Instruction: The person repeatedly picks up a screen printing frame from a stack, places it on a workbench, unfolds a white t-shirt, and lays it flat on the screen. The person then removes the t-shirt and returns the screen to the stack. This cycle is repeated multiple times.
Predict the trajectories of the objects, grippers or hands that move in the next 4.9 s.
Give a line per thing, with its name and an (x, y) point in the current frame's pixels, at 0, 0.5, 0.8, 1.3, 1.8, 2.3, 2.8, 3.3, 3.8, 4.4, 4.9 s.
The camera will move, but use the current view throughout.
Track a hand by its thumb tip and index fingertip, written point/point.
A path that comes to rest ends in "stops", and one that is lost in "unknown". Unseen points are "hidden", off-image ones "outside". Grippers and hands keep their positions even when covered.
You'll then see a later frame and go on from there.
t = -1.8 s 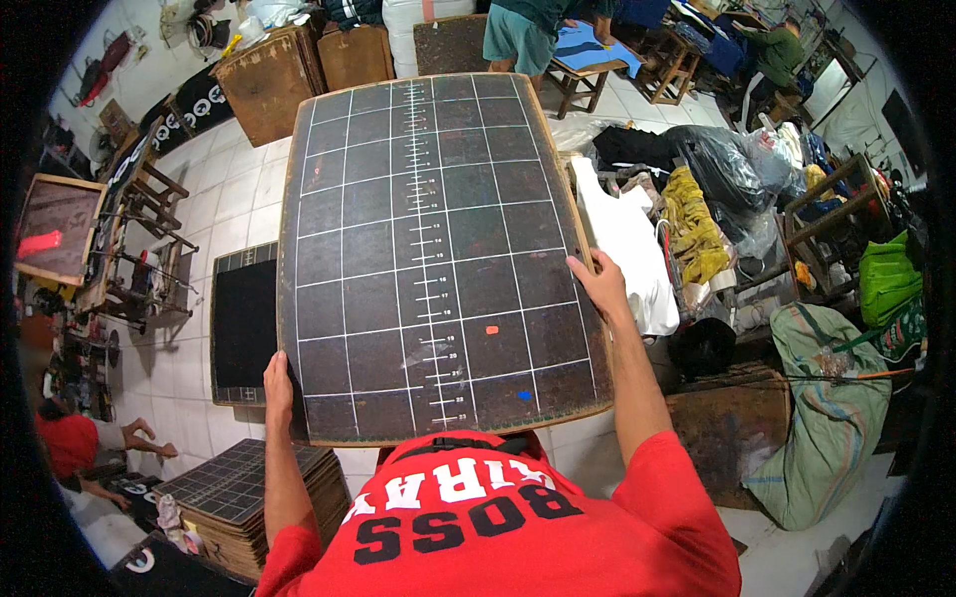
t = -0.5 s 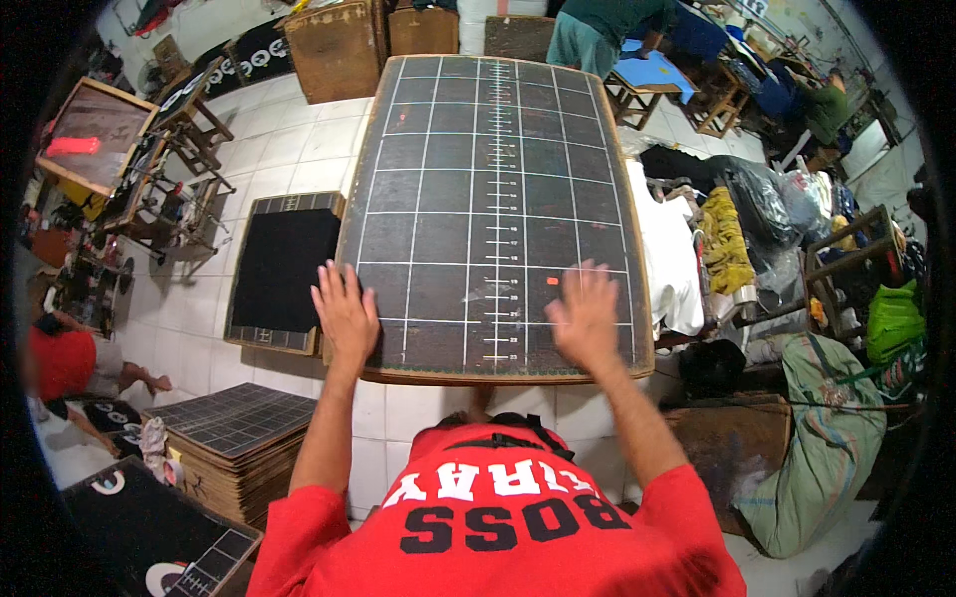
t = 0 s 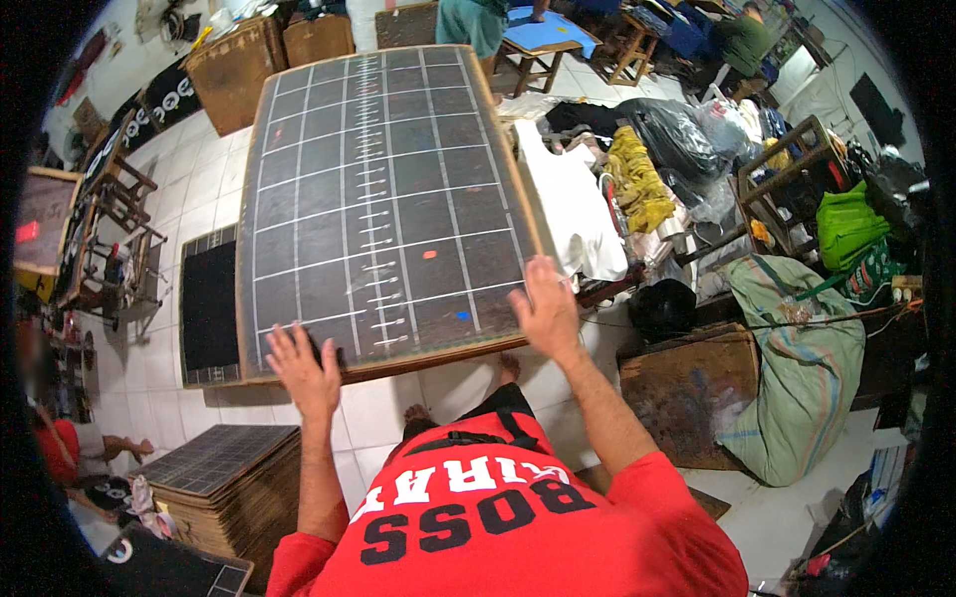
white t-shirt panel: (572, 206) (546, 218) (551, 211) (577, 187) (574, 188) (571, 188) (595, 143) (534, 41) (392, 89) outside (371, 86)
left hand: (328, 345)/(296, 323) (511, 294)/(490, 255) (594, 282)/(594, 264) (601, 238)/(593, 228) (582, 209)/(580, 215) (609, 237)/(605, 247) (563, 70)/(555, 71) outside (180, 18)/(206, 17) outside (304, 112)/(300, 106)
right hand: (520, 298)/(529, 270) (608, 272)/(608, 278) (603, 280)/(602, 284) (610, 220)/(604, 225) (613, 226)/(616, 243) (607, 217)/(603, 215) (693, 131)/(682, 131) (724, 37)/(704, 23) outside outside (443, 87)/(444, 77)

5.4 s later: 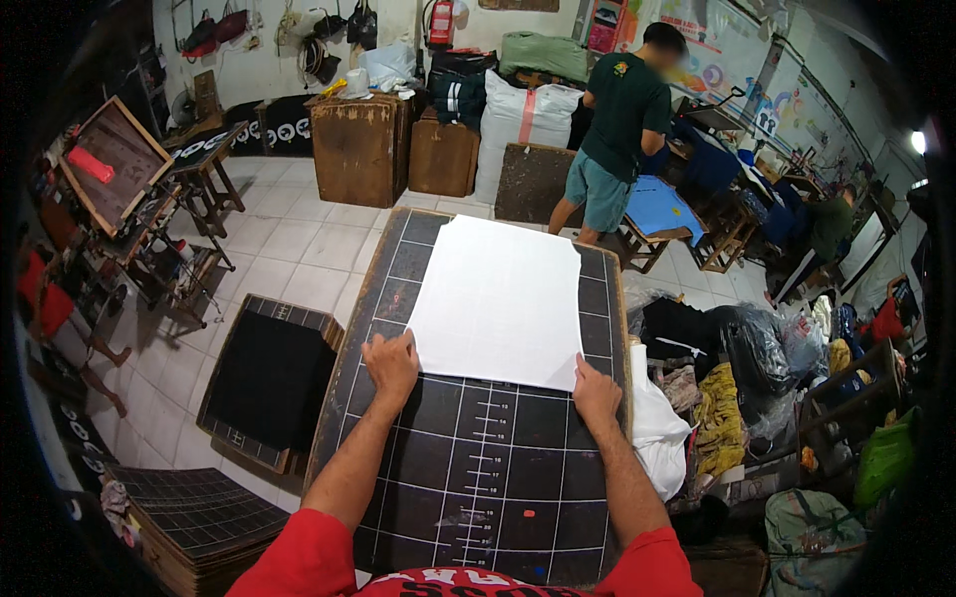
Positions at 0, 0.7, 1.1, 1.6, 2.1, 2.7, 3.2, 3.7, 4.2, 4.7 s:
white t-shirt panel: (497, 303) (492, 339) (490, 351) stops
left hand: (410, 343)/(409, 340) (390, 406)/(391, 398) (385, 420)/(385, 409) (383, 426)/(384, 413) (382, 428)/(384, 411) (413, 418)/(401, 389) (544, 335)/(548, 307) (559, 335)/(573, 315) (559, 342)/(572, 321) (559, 353)/(572, 331)
right hand: (578, 371)/(578, 356) (573, 427)/(574, 410) (570, 443)/(573, 422) (568, 447)/(572, 429) (572, 445)/(575, 428) (581, 412)/(583, 411) (568, 312)/(579, 313) (562, 333)/(589, 317) (561, 343)/(570, 346) (562, 360)/(567, 371)

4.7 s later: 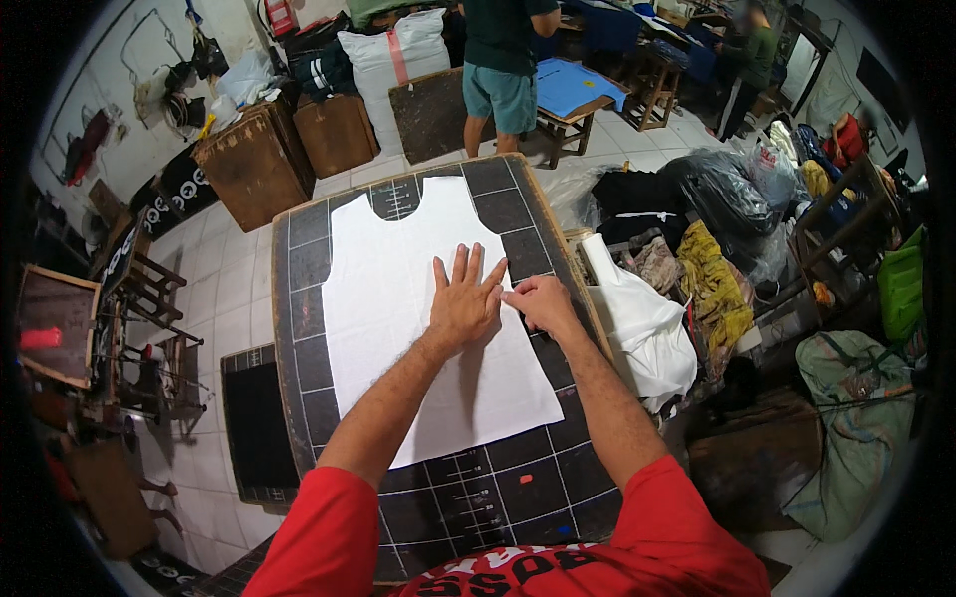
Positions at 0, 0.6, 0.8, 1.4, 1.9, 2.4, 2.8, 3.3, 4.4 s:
left hand: (497, 288)/(502, 258) (510, 322)/(513, 289) (517, 345)/(519, 311) (526, 368)/(531, 335) (552, 434)/(562, 400) (391, 462)/(368, 433) (349, 431)/(324, 407) (491, 336)/(474, 297) (490, 436)/(468, 395)
right hand: (503, 295)/(516, 302) (515, 329)/(527, 332) (523, 342)/(534, 346) (531, 391)/(549, 354) (542, 366)/(556, 348) (381, 309)/(375, 268) (407, 516)/(380, 483) (561, 360)/(565, 351) (587, 332)/(582, 323)

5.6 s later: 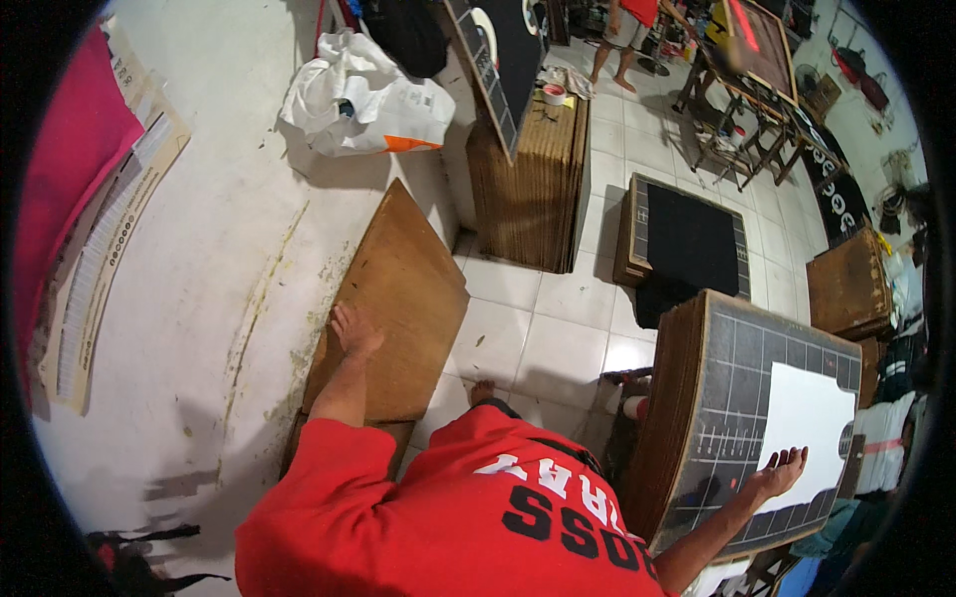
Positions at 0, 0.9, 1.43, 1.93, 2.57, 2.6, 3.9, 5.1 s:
black gridded printing board: (396, 306) (430, 305) (613, 248) (731, 231) (805, 282) (808, 288) (822, 230) (755, 389)
left hand: (382, 329)/(358, 307) (420, 341)/(413, 334) (535, 304)/(549, 288) (586, 221)/(575, 233) (703, 128)/(699, 129) (707, 126)/(703, 126) (681, 118)/(673, 100) (711, 256)/(714, 252)
right hand: (798, 456)/(802, 448) (605, 288)/(598, 284) (687, 230)/(656, 242) (800, 341)/(792, 329) (648, 421)/(656, 412) (643, 423)/(653, 413) (761, 373)/(758, 384) (728, 510)/(729, 514)

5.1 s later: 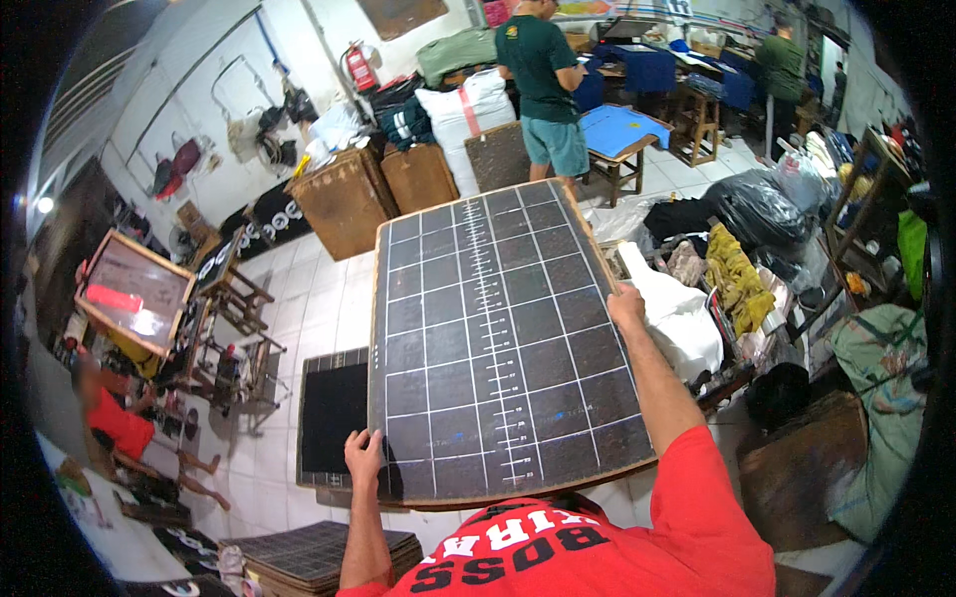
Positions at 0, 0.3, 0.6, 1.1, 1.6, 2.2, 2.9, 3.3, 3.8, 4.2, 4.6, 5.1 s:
black gridded printing board: (493, 340) (510, 333) (524, 323) (524, 333) (512, 336) stops
white t-shirt panel: (675, 316) (675, 316) (675, 316) (675, 316) (675, 316) (682, 313) (436, 529) (394, 564) (354, 487) (436, 308) (464, 236) (452, 181)
left hand: (373, 434)/(367, 429) (378, 432)/(371, 428) (395, 433)/(396, 425) (391, 439)/(375, 428) (574, 425)/(550, 390) (589, 414)/(564, 382) (379, 507)/(389, 499) (346, 541)/(324, 530) (219, 451)/(191, 443) (255, 252)/(257, 244) (342, 166)/(350, 162) (385, 196)/(395, 195)
right hand: (615, 294)/(616, 288) (650, 304)/(659, 302) (683, 377)/(677, 385) (672, 382)/(664, 384) (700, 398)/(699, 395) (703, 297)/(700, 280) (459, 514)/(472, 514) (397, 557)/(418, 552) (549, 444)/(557, 436) (608, 163)/(581, 165) (531, 109)/(520, 105) (539, 161)/(532, 165)

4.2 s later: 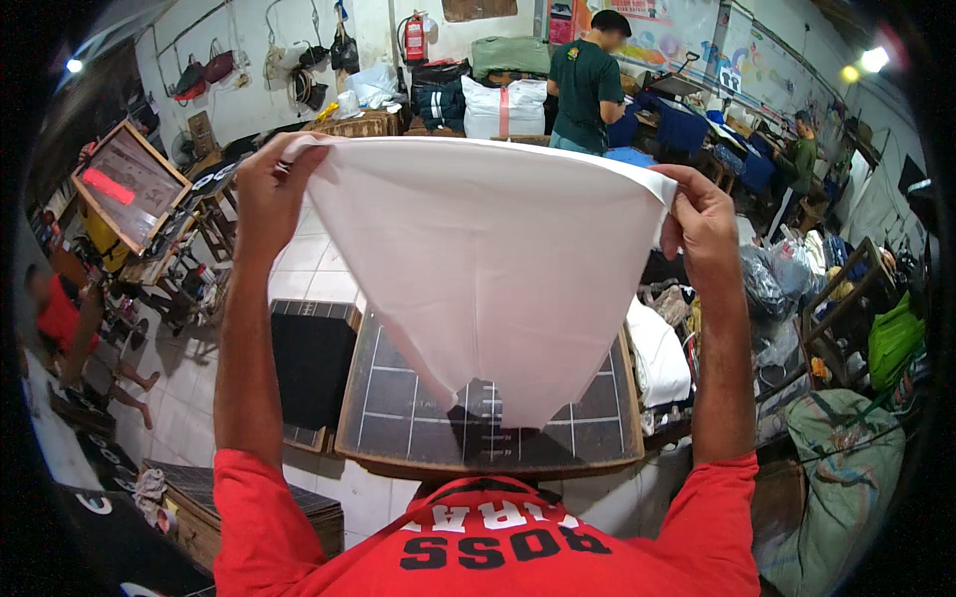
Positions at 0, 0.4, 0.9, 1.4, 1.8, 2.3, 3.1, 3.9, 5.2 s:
white t-shirt panel: (485, 261) (497, 213) (489, 164) (497, 231) (496, 254) (495, 262) (494, 266) (494, 271) (496, 281)
left hand: (323, 151)/(325, 144) (404, 112)/(412, 112) (424, 157)/(432, 159) (427, 254)/(434, 267) (420, 301)/(423, 311) (417, 325)/(417, 331) (418, 337)/(416, 340) (408, 359)/(409, 354) (437, 255)/(424, 246)
right hand: (669, 187)/(648, 181) (596, 124)/(587, 118) (574, 173)/(567, 174) (572, 272)/(571, 279) (578, 315)/(576, 322) (580, 334)/(578, 338) (575, 346)/(577, 346) (572, 358)/(573, 355) (470, 237)/(479, 216)

